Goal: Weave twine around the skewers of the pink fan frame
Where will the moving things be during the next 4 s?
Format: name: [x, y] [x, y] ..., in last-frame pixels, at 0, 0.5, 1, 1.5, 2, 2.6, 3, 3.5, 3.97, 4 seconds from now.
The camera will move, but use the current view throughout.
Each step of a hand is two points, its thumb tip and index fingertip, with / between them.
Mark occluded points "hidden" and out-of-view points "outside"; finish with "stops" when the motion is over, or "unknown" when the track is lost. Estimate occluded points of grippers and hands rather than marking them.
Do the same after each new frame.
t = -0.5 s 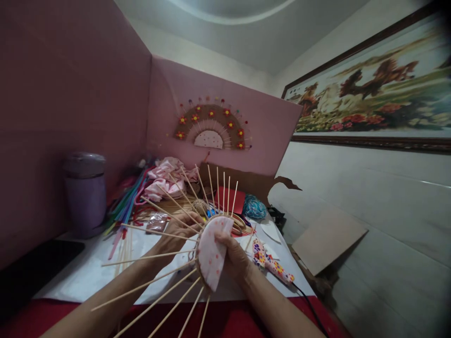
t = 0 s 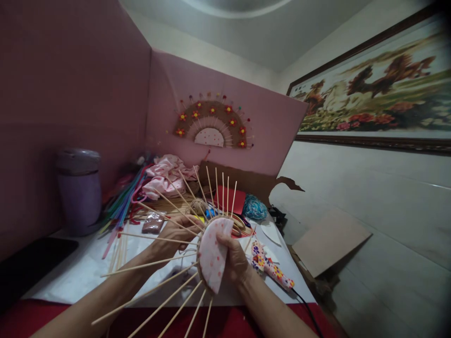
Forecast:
pink semicircular fan frame with skewers: [207, 250] [209, 248] [212, 245] [214, 245] [214, 247] [214, 249] [215, 248] [214, 249] [216, 243] [216, 243]
thin pale pink twine: [185, 253] [186, 252] [197, 231] [198, 233] [199, 227] [196, 229] [198, 235] [198, 234] [189, 215] [189, 215]
left hand: [205, 225]/[203, 229] [206, 232]/[205, 236] [202, 225]/[201, 231] [201, 226]/[199, 232] [197, 220]/[193, 227] [199, 222]/[193, 227] [203, 232]/[206, 228] [203, 234]/[205, 232] [181, 213]/[181, 210] [180, 211]/[180, 209]
right hand: [218, 234]/[209, 234] [219, 230]/[212, 231] [221, 228]/[214, 229] [223, 229]/[216, 230] [223, 233]/[213, 232] [221, 233]/[211, 233] [222, 233]/[216, 235] [222, 231]/[215, 234] [225, 227]/[218, 227] [225, 226]/[218, 227]

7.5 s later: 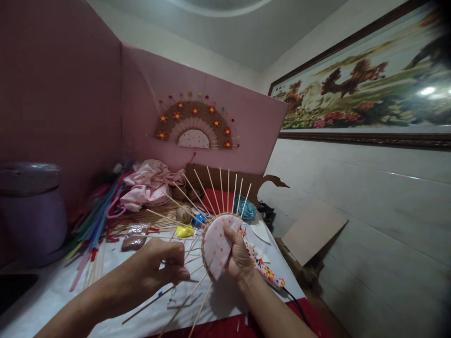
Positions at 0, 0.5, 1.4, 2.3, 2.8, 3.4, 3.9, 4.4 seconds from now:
thin pale pink twine: [192, 248] [190, 244] [171, 217] [182, 249] [188, 266] [180, 279] hidden hidden
left hand: [190, 270]/[183, 281] [188, 261]/[174, 271] [144, 214]/[148, 211] unknown

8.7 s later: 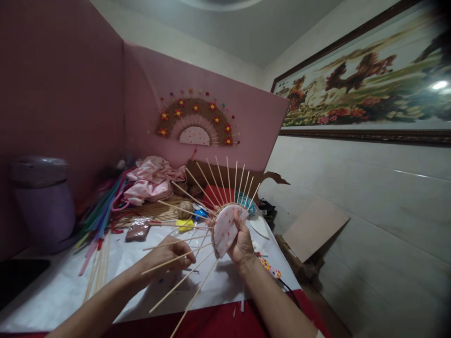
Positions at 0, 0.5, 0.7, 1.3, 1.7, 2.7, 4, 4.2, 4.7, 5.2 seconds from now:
pink semicircular fan frame with skewers: [222, 227] [215, 232] [215, 233] [215, 232] [214, 234] [209, 230] [217, 224] [222, 224] [224, 221] [226, 219]
thin pale pink twine: [192, 236] [158, 242] [156, 245] [186, 273] [162, 240] [181, 262] [189, 236] [194, 233] [172, 228] [171, 234]
left hand: [193, 263]/[195, 264] [197, 271]/[199, 275] [200, 267]/[197, 275] [200, 239]/[201, 238] [199, 242]/[203, 238] [196, 235]/[197, 235] [188, 241]/[196, 233] [185, 239]/[192, 233] [168, 212]/[172, 224] unknown
right hand: [234, 211]/[223, 210] [228, 215]/[217, 216] [228, 215]/[219, 217] [228, 215]/[220, 218] [225, 218]/[218, 218] [214, 224]/[208, 222] [219, 224]/[217, 216] [224, 222]/[221, 216] [227, 221]/[223, 215] [227, 219]/[227, 214]

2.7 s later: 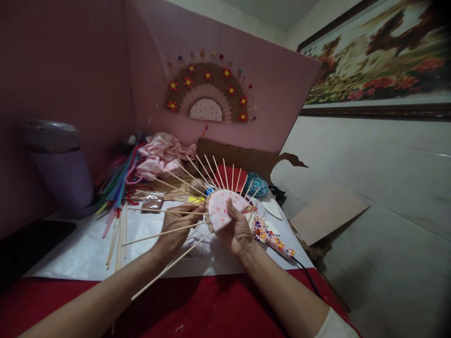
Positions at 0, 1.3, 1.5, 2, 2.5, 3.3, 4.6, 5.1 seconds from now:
pink semicircular fan frame with skewers: [221, 205] [229, 199] [235, 199] [237, 197] [239, 196] [242, 195] [236, 195] [238, 191]
thin pale pink twine: [194, 231] [202, 206] [209, 204] [183, 198] [184, 203] [186, 216] hidden [220, 226]
left hand: [208, 208]/[209, 208] [201, 212]/[209, 206] [198, 210]/[205, 206] [179, 183]/[184, 197] unknown
right hand: [227, 199]/[220, 197] [232, 199]/[230, 191] [237, 197]/[233, 191] [240, 197]/[236, 191] [240, 196]/[239, 190] [245, 194]/[242, 190] [243, 192]/[233, 189] [246, 190]/[235, 186]

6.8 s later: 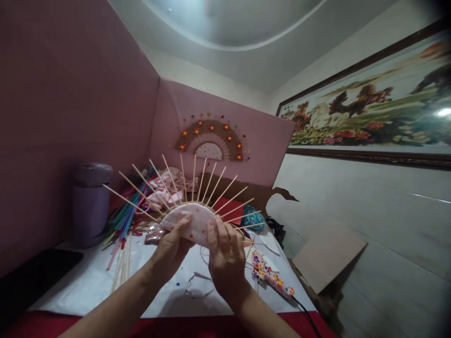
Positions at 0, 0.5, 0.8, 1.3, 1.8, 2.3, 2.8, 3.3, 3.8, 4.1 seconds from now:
pink semicircular fan frame with skewers: [193, 215] [195, 204] [196, 198] [194, 212] [186, 213] [179, 207] [179, 206] [183, 191] [185, 192] [180, 192]
thin pale pink twine: [204, 255] [223, 238] [224, 232] [215, 240] [202, 235] [205, 223] [221, 207] [228, 207] [225, 209] [223, 205]
left hand: [193, 217]/[198, 212] [202, 208]/[207, 203] [202, 203]/[206, 198] [201, 219]/[200, 209] [191, 215]/[188, 210] [185, 209]/[181, 202] [185, 207]/[181, 200] [189, 191]/[188, 185] [188, 191]/[189, 185] [185, 191]/[183, 186]
right hand: [214, 240]/[209, 221] [216, 260]/[215, 260] [223, 240]/[227, 236] [219, 244]/[213, 254] [208, 255]/[201, 269] [206, 254]/[198, 268] [234, 243]/[237, 255] [255, 246]/[248, 250] [249, 242]/[249, 251] [248, 249]/[241, 246]

